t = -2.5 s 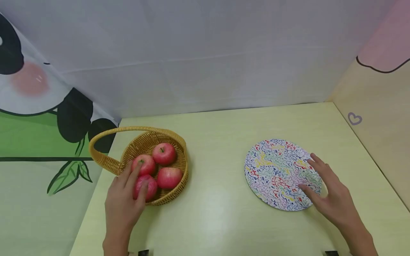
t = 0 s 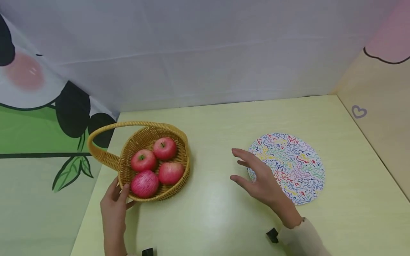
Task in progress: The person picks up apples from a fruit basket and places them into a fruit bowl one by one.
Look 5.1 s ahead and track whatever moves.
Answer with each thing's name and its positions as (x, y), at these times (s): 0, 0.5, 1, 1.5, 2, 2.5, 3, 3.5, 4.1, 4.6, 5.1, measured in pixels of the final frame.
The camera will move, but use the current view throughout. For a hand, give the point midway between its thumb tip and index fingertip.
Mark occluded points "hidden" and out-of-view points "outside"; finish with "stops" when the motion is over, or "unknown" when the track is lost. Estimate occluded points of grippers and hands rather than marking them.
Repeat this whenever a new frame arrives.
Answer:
right hand: (228, 166) (208, 166) (186, 168) (169, 164) (159, 156) (157, 148) stops

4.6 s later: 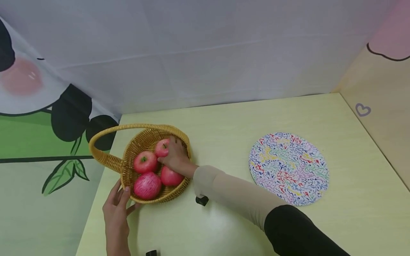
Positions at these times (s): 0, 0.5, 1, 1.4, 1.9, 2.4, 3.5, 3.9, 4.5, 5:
red apple: (165, 149) (166, 149) (164, 148) (164, 148) (163, 150) (161, 152) (161, 154) (160, 155) (157, 156) (161, 162)
right hand: (158, 147) (158, 146) (157, 146) (158, 145) (156, 147) (154, 149) (153, 153) (151, 154) (148, 155) (153, 161)

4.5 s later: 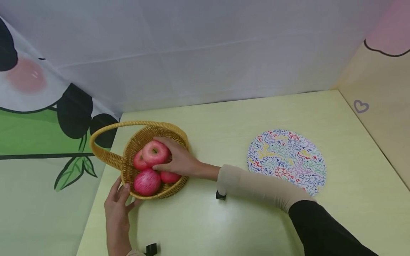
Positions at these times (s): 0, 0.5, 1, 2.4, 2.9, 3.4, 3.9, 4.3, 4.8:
red apple: (156, 153) (159, 158) (167, 165) (203, 164) (222, 159) (240, 154) (264, 148) (287, 146) (301, 146)
right hand: (148, 152) (152, 158) (160, 165) (195, 165) (215, 158) (234, 153) (258, 147) (281, 144) (296, 143)

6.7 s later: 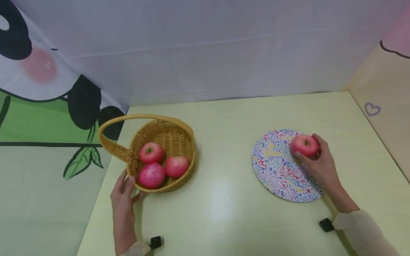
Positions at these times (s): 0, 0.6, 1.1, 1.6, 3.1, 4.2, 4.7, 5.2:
right hand: (299, 144) (308, 138) (308, 133) (294, 134) (239, 153) (207, 153) (184, 158) (166, 156)

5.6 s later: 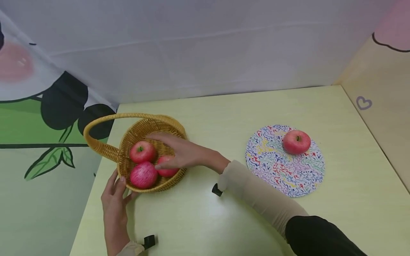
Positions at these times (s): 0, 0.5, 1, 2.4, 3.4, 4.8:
red apple: (143, 153) (143, 153) (143, 153) (141, 152) (141, 151) (139, 145)
right hand: (146, 153) (138, 148) (133, 150) (132, 152) (133, 149) (131, 142)

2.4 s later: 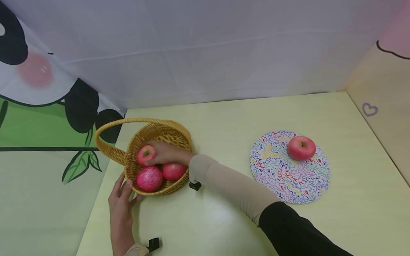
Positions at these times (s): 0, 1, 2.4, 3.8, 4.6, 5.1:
red apple: (147, 155) (148, 154) (146, 148) (207, 162) (250, 151) (265, 152)
right hand: (139, 155) (140, 152) (139, 146) (202, 160) (247, 150) (260, 150)

